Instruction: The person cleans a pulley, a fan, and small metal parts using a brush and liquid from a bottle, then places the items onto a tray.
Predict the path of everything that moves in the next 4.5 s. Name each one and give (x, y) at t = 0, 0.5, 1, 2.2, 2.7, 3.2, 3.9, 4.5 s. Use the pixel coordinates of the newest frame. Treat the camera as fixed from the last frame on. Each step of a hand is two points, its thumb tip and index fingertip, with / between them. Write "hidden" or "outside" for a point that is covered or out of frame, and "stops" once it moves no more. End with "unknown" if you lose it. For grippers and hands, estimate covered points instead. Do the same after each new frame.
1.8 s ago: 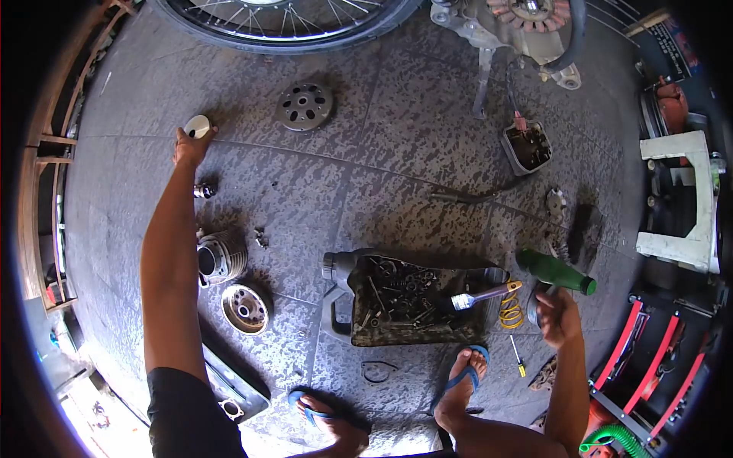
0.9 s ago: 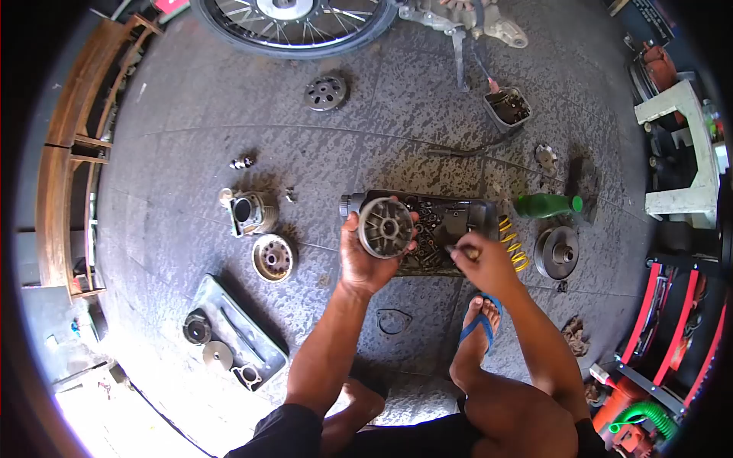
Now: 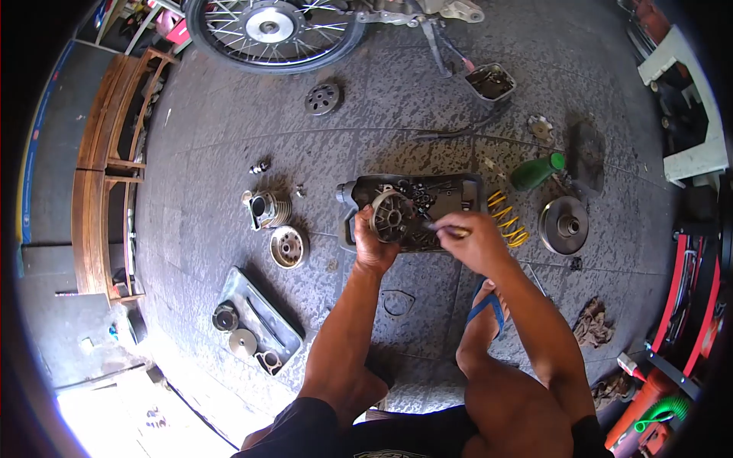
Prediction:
round metal variator pulley: (393, 216) (380, 216) stops
paintbrush with purple and yellow handle: (441, 229) (443, 227) (422, 242) (419, 229) (432, 223) (428, 214) (418, 228) (436, 220)
left hand: (366, 202)/(395, 189) (354, 205)/(381, 193) (347, 207)/(372, 191) (352, 203)/(379, 190) stops
right hand: (438, 233)/(435, 225) (442, 223)/(444, 223) (420, 233)/(420, 228) (417, 221)/(415, 219) (426, 215)/(426, 215) (414, 218)/(414, 213) (416, 218)/(414, 216) (424, 219)/(427, 213)

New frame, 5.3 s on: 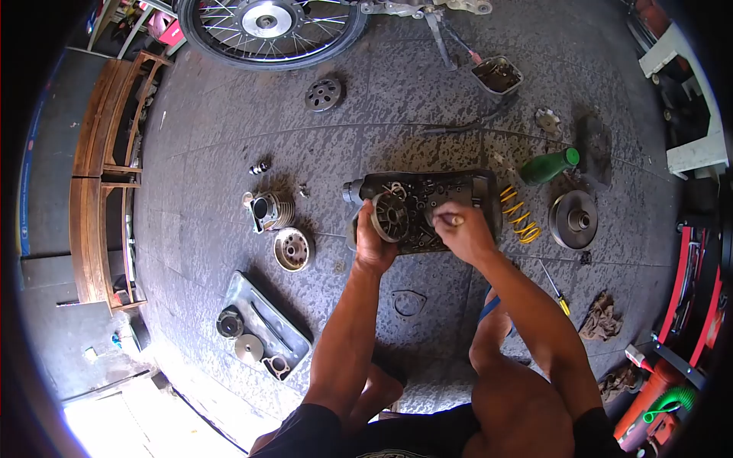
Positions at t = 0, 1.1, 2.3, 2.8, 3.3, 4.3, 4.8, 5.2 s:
paintbrush with purple and yellow handle: (444, 218) (441, 218) (438, 212) (433, 208) (426, 230) (427, 212) (435, 206) (434, 210)
left hand: (367, 197)/(395, 188) (361, 199)/(393, 191) (368, 200)/(399, 194) (381, 195)/(410, 198) (361, 191)/(390, 186) (369, 196)/(404, 200) (372, 194)/(406, 201) (361, 193)/(398, 199)
right hand: (436, 217)/(438, 211) (437, 217)/(441, 212) (435, 220)/(433, 214) (426, 210)/(423, 202) (426, 228)/(424, 223) (425, 208)/(423, 202) stops

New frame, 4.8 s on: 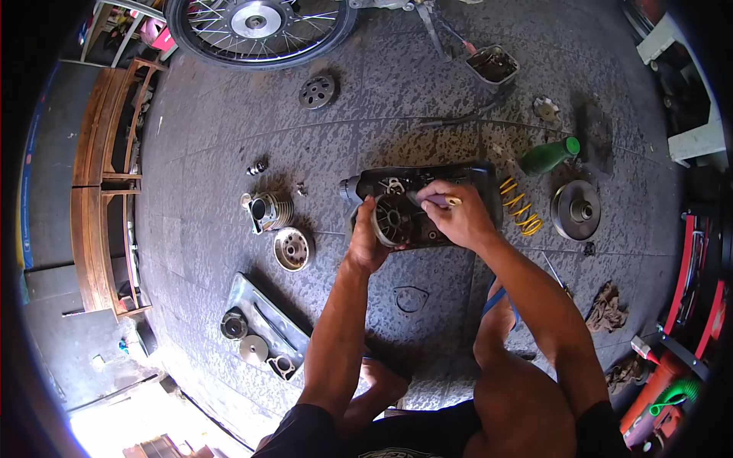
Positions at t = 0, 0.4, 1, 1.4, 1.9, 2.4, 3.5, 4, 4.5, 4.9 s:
paintbrush with purple and yellow handle: (433, 200) (432, 205) (416, 202) (411, 211) (431, 201) (428, 196) (429, 210) (429, 207) (422, 216) (439, 223)
left hand: (368, 191)/(404, 196) (357, 190)/(395, 195) (367, 193)/(415, 207) (370, 194)/(414, 207) (366, 198)/(413, 211) (369, 194)/(413, 205) (357, 197)/(388, 180) (360, 197)/(392, 179) (363, 197)/(389, 179) (355, 203)/(382, 184)
right hand: (424, 204)/(422, 197) (424, 207)/(423, 201) (421, 206)/(413, 197) (415, 211)/(408, 203) (431, 210)/(423, 205) (423, 202)/(414, 193) (422, 214)/(420, 207) (422, 211)/(416, 202) (415, 221)/(413, 212) (433, 224)/(431, 216)

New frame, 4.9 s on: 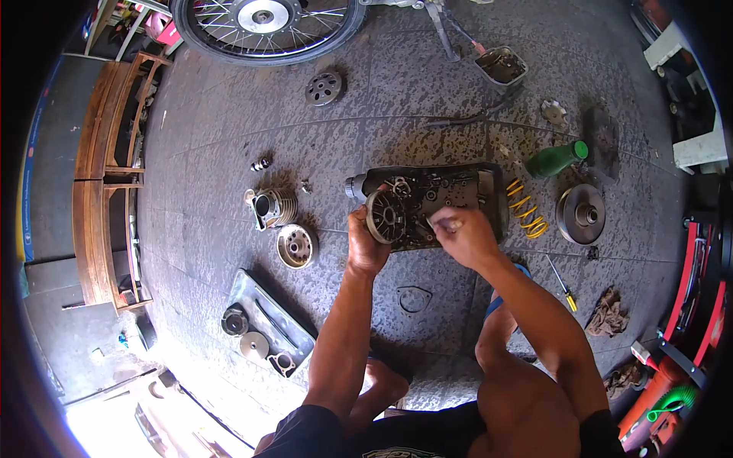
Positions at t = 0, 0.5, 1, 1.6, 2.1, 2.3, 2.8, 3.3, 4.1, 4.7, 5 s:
round metal variator pulley: (387, 216) (395, 216) (389, 202) (394, 209) (400, 203) (410, 205) (414, 205) (417, 205) (420, 207) stops
paintbrush with purple and yellow handle: (446, 223) (446, 186) (441, 245) (462, 193) (463, 221) (462, 212) (449, 230) (452, 228) (458, 203) (462, 213) (456, 213)
left hand: (362, 201)/(389, 182) (384, 207)/(401, 180) (366, 191)/(386, 173) (365, 195)/(399, 177) (394, 184)/(390, 191) (408, 190)/(389, 198) (390, 189)/(401, 191) (388, 193)/(406, 190) (387, 189)/(414, 185) (402, 189)/(414, 191) (400, 189)/(412, 192)
right hand: (439, 224)/(438, 217) (435, 191)/(433, 184) (439, 243)/(435, 234) (452, 193)/(452, 184) (453, 220)/(453, 212) (457, 211)/(457, 205) (451, 226)/(448, 216) (448, 226)/(445, 216) (447, 207)/(443, 198) (460, 215)/(455, 209) (454, 211)/(452, 206)

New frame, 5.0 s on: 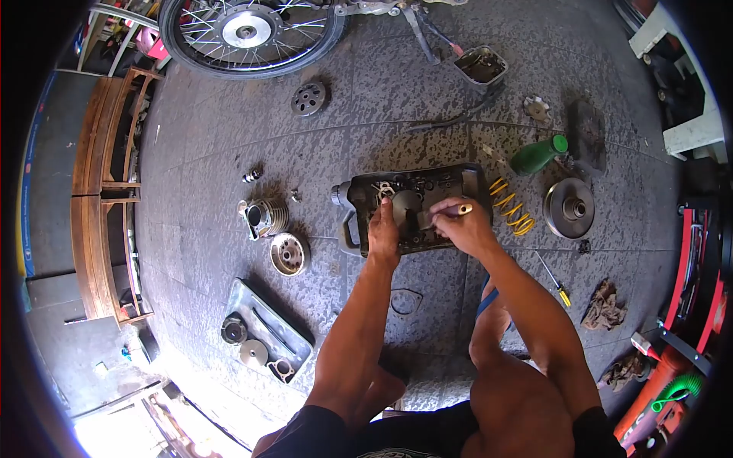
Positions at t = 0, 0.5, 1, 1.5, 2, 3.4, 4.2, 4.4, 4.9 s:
paintbrush with purple and yellow handle: (440, 214) (439, 218) (499, 196) stops
green plastic bottle: (537, 155) (537, 155) (537, 155) (517, 160) (508, 205) (501, 222) (514, 224) (516, 224) (514, 235)
left hand: (383, 194)/(397, 196) (382, 193)/(396, 196) (369, 198)/(391, 196) (372, 196)/(389, 191) (375, 195)/(394, 189) (368, 195)/(390, 186) (361, 195)/(389, 183) (365, 192)/(393, 182) (367, 186)/(393, 178)
right hand: (437, 212)/(435, 208) (433, 219)/(429, 211) (541, 180)/(524, 189) (553, 144)/(535, 145) (505, 215)/(518, 189) (488, 241)/(519, 200) (493, 243)/(532, 202) (497, 245)/(538, 205) (494, 263)/(535, 217)

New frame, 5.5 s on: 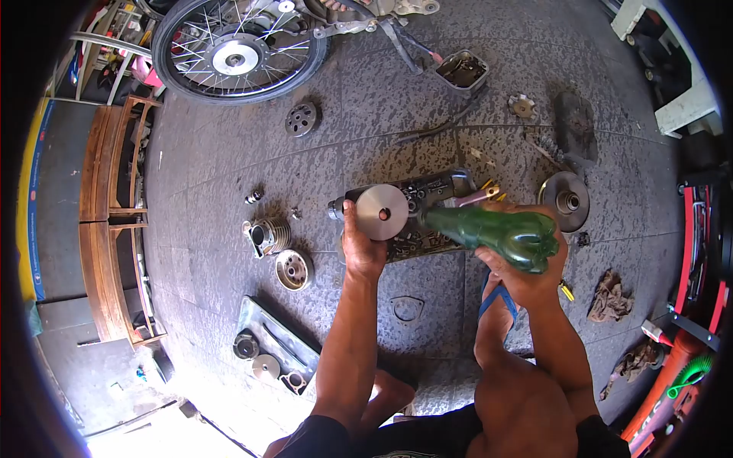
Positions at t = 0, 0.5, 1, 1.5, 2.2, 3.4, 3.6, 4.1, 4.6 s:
round metal variator pulley: (381, 212) (382, 212) (396, 224) (386, 216) (388, 221) (376, 214) (374, 214) stops
green plastic bottle: (495, 232) (496, 223) (471, 226) (482, 234) (470, 258) (492, 241) (491, 240) (490, 251) (489, 255)
left hand: (344, 200)/(369, 191) (349, 202)/(371, 198) (374, 202)/(400, 201) (368, 202)/(390, 187) (350, 198)/(401, 185) (356, 199)/(374, 176) (356, 203)/(371, 173) (335, 205)/(375, 175) (335, 202)/(372, 172)
right hand: (481, 250)/(512, 209) (485, 245)/(516, 199) (459, 249)/(484, 195) (463, 264)/(497, 208) (452, 299)/(485, 219) (462, 272)/(509, 221) (462, 267)/(509, 215) (466, 285)/(517, 215) (465, 283)/(503, 229)

